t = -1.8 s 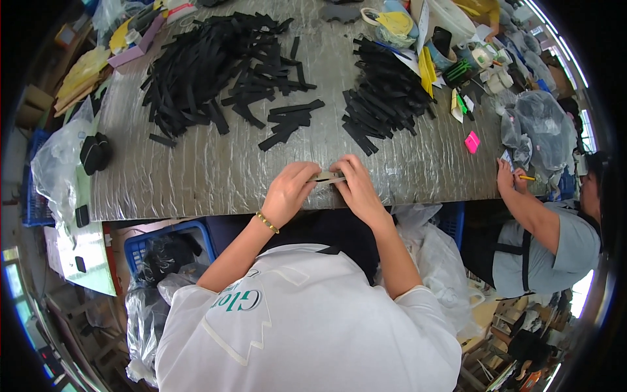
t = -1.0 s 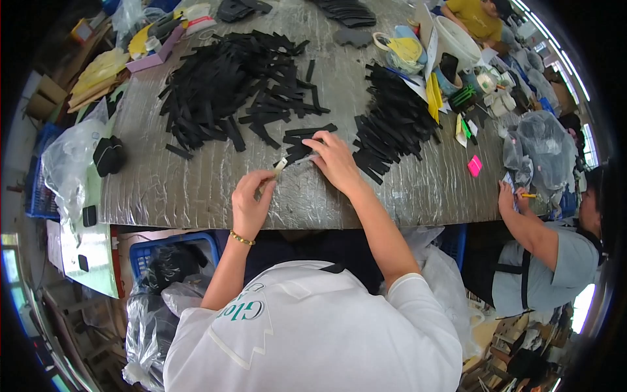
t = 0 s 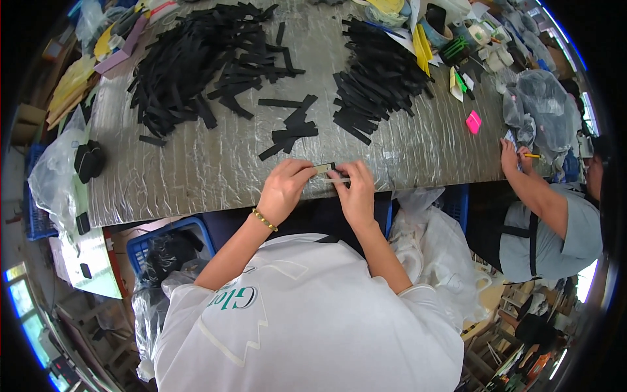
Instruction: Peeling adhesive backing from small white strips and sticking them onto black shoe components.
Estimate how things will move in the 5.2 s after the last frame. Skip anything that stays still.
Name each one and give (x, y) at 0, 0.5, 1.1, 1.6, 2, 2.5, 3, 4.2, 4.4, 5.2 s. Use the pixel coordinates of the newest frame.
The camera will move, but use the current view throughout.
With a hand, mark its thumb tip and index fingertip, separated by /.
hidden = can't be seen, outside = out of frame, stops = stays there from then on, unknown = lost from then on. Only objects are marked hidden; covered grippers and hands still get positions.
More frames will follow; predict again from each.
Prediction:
small beige template strip: (322, 169) (325, 165) (327, 165) (326, 164) (327, 164) (328, 163) (328, 164) (321, 157) (317, 158) (301, 160)
thin silver pen: (337, 180) (339, 180) (378, 156) (366, 161) (363, 163) (360, 153) (361, 153) (350, 156) hidden hidden
black fabric strip: (331, 167) (333, 170) hidden hidden hidden hidden hidden hidden hidden (311, 167)
left hand: (306, 181)/(313, 172) (309, 179)/(319, 169) (310, 177)/(322, 167) (314, 178)/(325, 167) (315, 178)/(325, 167) (315, 178)/(326, 167) (316, 177)/(326, 167) (311, 166)/(323, 142) (307, 171)/(320, 149) (287, 170)/(287, 165)
right hand: (330, 176)/(339, 170) (335, 171)/(339, 167) (364, 148)/(349, 156) (343, 159)/(341, 163) (344, 160)/(342, 163) (358, 145)/(348, 151) (355, 147)/(345, 152) (328, 159)/(326, 158) (326, 166)/(326, 166) (322, 168)/(325, 158)

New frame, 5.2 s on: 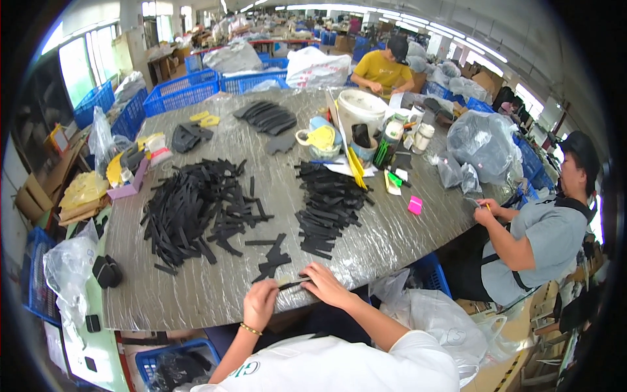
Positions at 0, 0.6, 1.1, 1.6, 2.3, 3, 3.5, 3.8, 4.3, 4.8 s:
small beige template strip: (284, 282) (283, 284) (244, 269) (298, 281) (302, 284) (304, 283) (304, 282) (304, 282) (305, 282) (299, 284)
thin silver pen: hidden (296, 258) (286, 263) (310, 281) (316, 289) (337, 264) (334, 267) (334, 272) (334, 274) (323, 277)
black fabric strip: (292, 285) (327, 242) (321, 243) stops
black fabric strip: hidden hidden (281, 268) (297, 277) (310, 281) hidden hidden hidden hidden hidden
left hand: (275, 291)/(274, 288) (275, 293)/(274, 288) (241, 284)/(238, 279) (290, 289)/(291, 284) (292, 298)/(297, 288) (295, 297)/(303, 285) (296, 296)/(304, 285) (296, 296)/(304, 285) (296, 295)/(304, 285) (294, 289)/(298, 270)
right hand: (302, 286)/(303, 277) (300, 260)/(299, 252) (285, 273)/(287, 265) (307, 288)/(306, 279) (310, 288)/(314, 283) (338, 257)/(322, 269) (327, 264)/(319, 275) (315, 278)/(315, 279) (316, 278)/(316, 278) (305, 284)/(304, 284)

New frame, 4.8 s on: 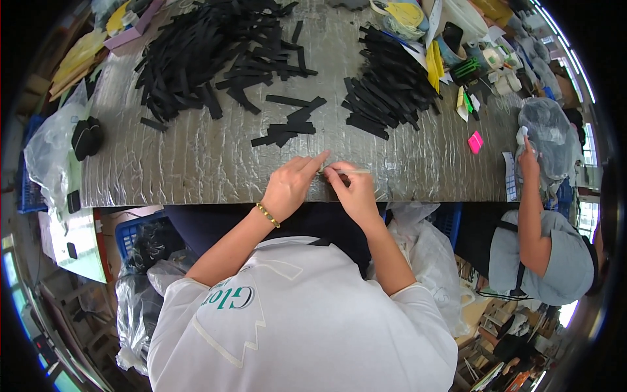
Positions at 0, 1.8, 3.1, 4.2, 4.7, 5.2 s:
small beige template strip: (321, 171) (291, 147) (326, 169) (327, 169) (314, 171) (321, 170)
thin silver pen: (353, 171) (321, 181) (377, 164) (361, 174) (345, 172) (333, 171)
black fabric strip: hidden (300, 153) hidden hidden hidden (326, 168)
left hand: (312, 174)/(328, 153) (279, 159)/(279, 151) (307, 182)/(320, 173) (311, 180)/(322, 174) (306, 174)/(322, 146) (308, 175)/(321, 155)
right hand: (328, 173)/(327, 171) (328, 161)/(324, 149) (370, 157)/(353, 162) (340, 169)/(339, 169) (322, 171)/(321, 171) (334, 174)/(332, 165)

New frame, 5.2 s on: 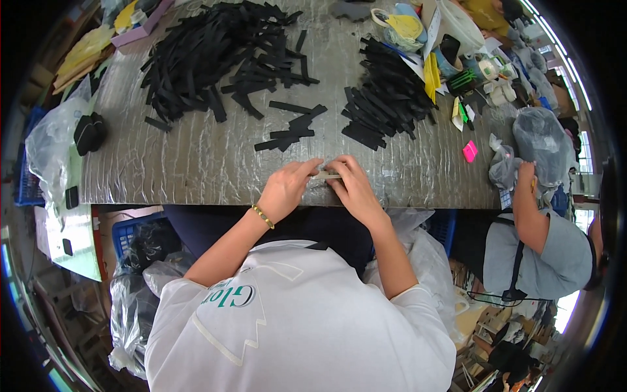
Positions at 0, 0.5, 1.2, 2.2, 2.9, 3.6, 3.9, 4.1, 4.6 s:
small beige template strip: (320, 175) (285, 153) (283, 146) (323, 175) stops
thin silver pen: (331, 177) (333, 195) (319, 175) (332, 184) (361, 170) (357, 178) (358, 180) (347, 178) (338, 172)
black fabric strip: (326, 172) (313, 173) (358, 143) stops
black fabric strip: hidden hidden (299, 150) (330, 177) hidden hidden hidden hidden (327, 171)
left hand: (307, 180)/(321, 161) (274, 165)/(275, 157) (272, 163)/(272, 155) (307, 186)/(316, 179) (306, 188)/(320, 180) (307, 187)/(320, 180) (306, 185)/(320, 175) (305, 181)/(319, 160) (305, 181)/(319, 161)
right hand: (333, 180)/(330, 171) (331, 184)/(332, 172) (325, 160)/(321, 150) (328, 182)/(334, 179) (343, 166)/(337, 166) (336, 175)/(335, 174) (335, 180)/(333, 179) (326, 178)/(324, 178) (336, 172)/(330, 169)

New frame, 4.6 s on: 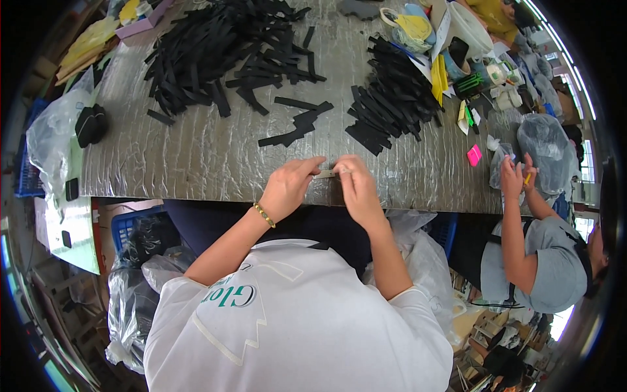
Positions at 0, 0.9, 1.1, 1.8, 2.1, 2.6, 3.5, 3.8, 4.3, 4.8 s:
small beige template strip: (324, 173) (293, 153) (295, 149) (313, 170) (318, 175) (322, 174) (323, 175) (323, 175) (315, 174) (320, 173)
thin silver pen: (342, 171) (355, 164) (309, 139) (321, 197) (333, 184) (335, 186) (361, 178) (360, 181) (345, 177) (332, 175)
black fabric strip: (331, 171) (354, 141) stops
black fabric strip: hidden hidden (309, 122) (314, 176) (330, 176) (331, 176) hidden hidden hidden (325, 179)
left hand: (308, 179)/(323, 159) (282, 165)/(282, 158) (281, 161)/(281, 153) (302, 179)/(303, 173) (301, 184)/(307, 179) (303, 185)/(315, 178) (304, 186)/(320, 179) (305, 184)/(320, 178) (306, 177)/(320, 158) (308, 179)/(315, 169)
right hand: (340, 172)/(334, 168) (355, 161)/(357, 148) (322, 134)/(318, 123) (323, 184)/(326, 178) (324, 183)/(334, 173) (330, 181)/(337, 179) (339, 174)/(338, 175) (338, 178)/(337, 177) (320, 176)/(320, 175) (331, 178)/(331, 169)

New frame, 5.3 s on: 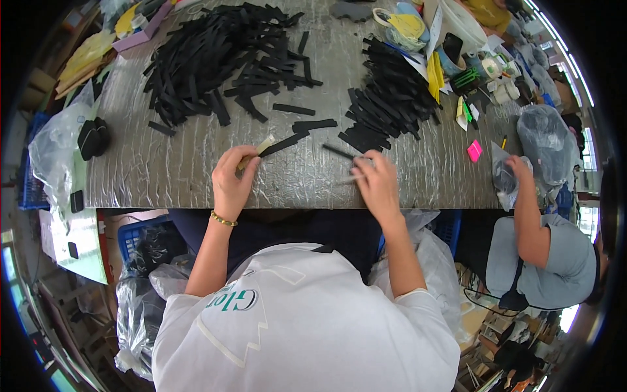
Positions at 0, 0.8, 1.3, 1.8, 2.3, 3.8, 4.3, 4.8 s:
small beige template strip: (263, 146) (271, 145) (308, 170) (322, 177) (325, 176) (324, 177) (316, 176) (320, 170)
thin silver pen: (348, 179) (332, 191) (322, 199) (335, 188) (369, 173) (357, 180) (343, 178) (331, 171)
black fabric strip: hidden (283, 145) (311, 177) (331, 177) hidden hidden hidden (320, 177)
left hand: (256, 160)/(255, 154) (263, 161)/(259, 154) (294, 181)/(295, 173) (306, 189)/(312, 183) (308, 189)/(321, 181) (307, 184)/(321, 172) (307, 181)/(320, 162) (308, 179)/(311, 169)
right hand: (352, 173)/(355, 163) (294, 146)/(292, 140) (327, 187)/(325, 176) (326, 185)/(335, 180) (365, 164)/(356, 165) (334, 179)/(334, 178) (321, 177)/(321, 175) (328, 176)/(327, 166)

